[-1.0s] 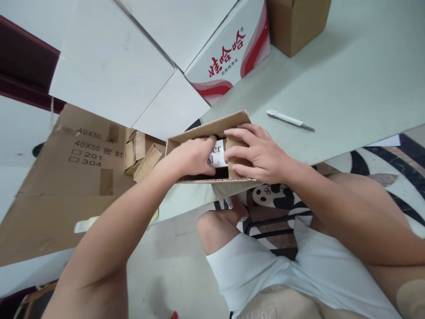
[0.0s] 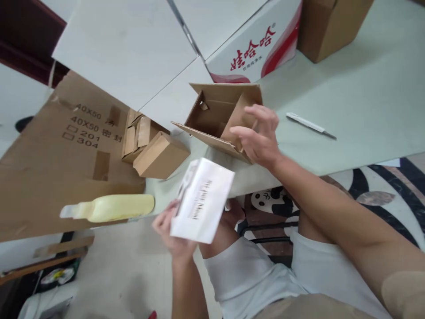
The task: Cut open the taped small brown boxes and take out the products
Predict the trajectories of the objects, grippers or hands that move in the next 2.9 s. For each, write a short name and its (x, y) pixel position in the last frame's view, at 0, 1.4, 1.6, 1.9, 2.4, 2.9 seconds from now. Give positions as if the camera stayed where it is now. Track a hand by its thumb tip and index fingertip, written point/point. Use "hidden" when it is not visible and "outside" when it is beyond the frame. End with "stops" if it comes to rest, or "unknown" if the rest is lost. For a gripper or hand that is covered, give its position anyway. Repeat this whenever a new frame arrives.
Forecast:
white Super Meal product box: (203, 200) (229, 208) (232, 208) (226, 202) (216, 187) (219, 184)
right hand: (238, 135)/(230, 124) (244, 197)/(229, 176) (244, 191)/(230, 176) (250, 176)/(232, 173) (243, 172)/(234, 166) (244, 177)/(234, 159)

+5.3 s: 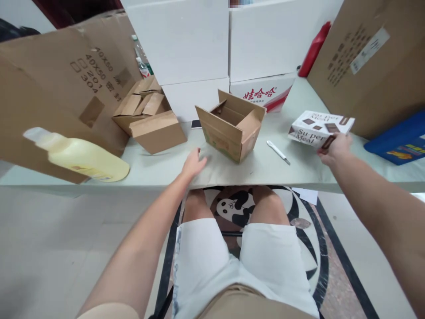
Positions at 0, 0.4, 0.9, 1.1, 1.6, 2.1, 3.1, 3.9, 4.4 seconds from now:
open brown carton with green print: (230, 127) (230, 127) (230, 127) (230, 127) (230, 127) (228, 124) (315, 105) (312, 87) (305, 83)
white Super Meal product box: (321, 129) (321, 117) (294, 103) (295, 102) (287, 99) (273, 100) hidden hidden hidden
left hand: (204, 157)/(202, 151) (209, 166)/(207, 158) stops
right hand: (331, 126)/(338, 132) (322, 126)/(332, 120) (292, 116)/(298, 108) (291, 113)/(302, 102) (287, 109)/(290, 95) (244, 141)/(234, 126) (348, 114)/(337, 109) (318, 84)/(331, 94) (311, 86)/(319, 74)

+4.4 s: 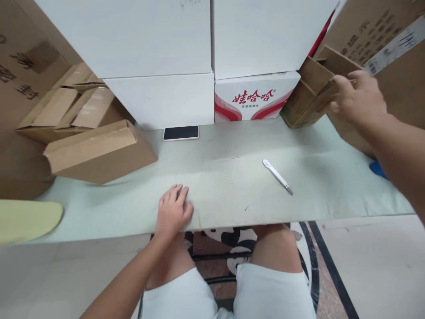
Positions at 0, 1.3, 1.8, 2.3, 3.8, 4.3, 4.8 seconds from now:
open brown carton with green print: (317, 90) (257, 137) stops
narrow taped brown box: (101, 153) (116, 155) (154, 159) (197, 173) (221, 187) (216, 188) (219, 188)
white utility knife: (277, 176) (277, 176) (277, 176) (277, 176) (280, 188) (230, 205) (220, 215)
left hand: (187, 200)/(187, 188) (58, 140)/(56, 143) (128, 148)/(119, 137) (171, 167)/(157, 153) (180, 201)/(182, 184) stops
right hand: (326, 95)/(335, 79) (220, 209)/(220, 204) (221, 208)/(220, 203) (225, 206)/(222, 201) (290, 206)/(283, 174) (227, 198)/(201, 201) (196, 212)/(192, 215)

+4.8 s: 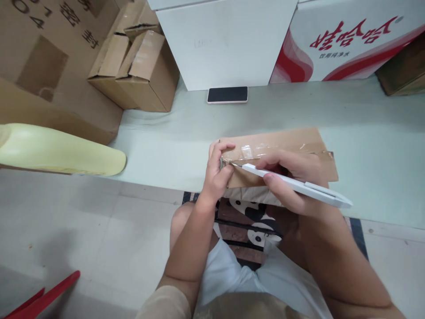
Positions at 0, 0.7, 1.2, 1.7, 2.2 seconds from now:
white utility knife: (296, 184) (305, 181) (296, 180) (307, 178) (318, 177)
right hand: (263, 175)/(259, 177) (271, 172)/(268, 176) (262, 175)/(256, 175) (272, 167)/(266, 173) (280, 167)/(277, 172)

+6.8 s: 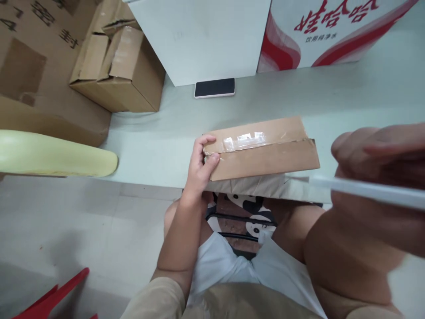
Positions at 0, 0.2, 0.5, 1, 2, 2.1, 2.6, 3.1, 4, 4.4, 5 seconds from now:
white utility knife: hidden (330, 158) (320, 162) (298, 167) (300, 168) (294, 169) (317, 162) (341, 159) stops

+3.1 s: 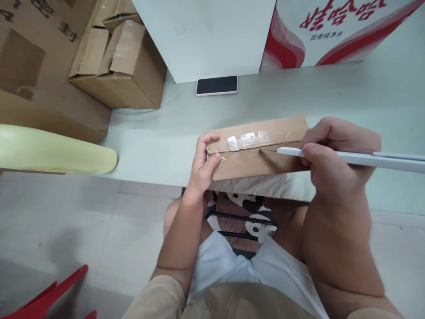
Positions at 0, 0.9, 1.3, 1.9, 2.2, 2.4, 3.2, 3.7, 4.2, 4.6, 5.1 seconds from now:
white utility knife: (349, 159) (348, 158) (348, 158) (347, 158) (347, 159) (347, 159) (347, 160) (358, 158) (358, 161) (368, 155) (387, 158)
right hand: (303, 149)/(308, 161) (300, 150)/(304, 158) (301, 150)/(306, 159) (300, 150)/(305, 160) (301, 150)/(305, 160) (301, 150)/(305, 160) (301, 152)/(305, 160) (312, 151)/(317, 160) (295, 148)/(309, 158) (306, 144)/(313, 154) (321, 143)/(329, 153)

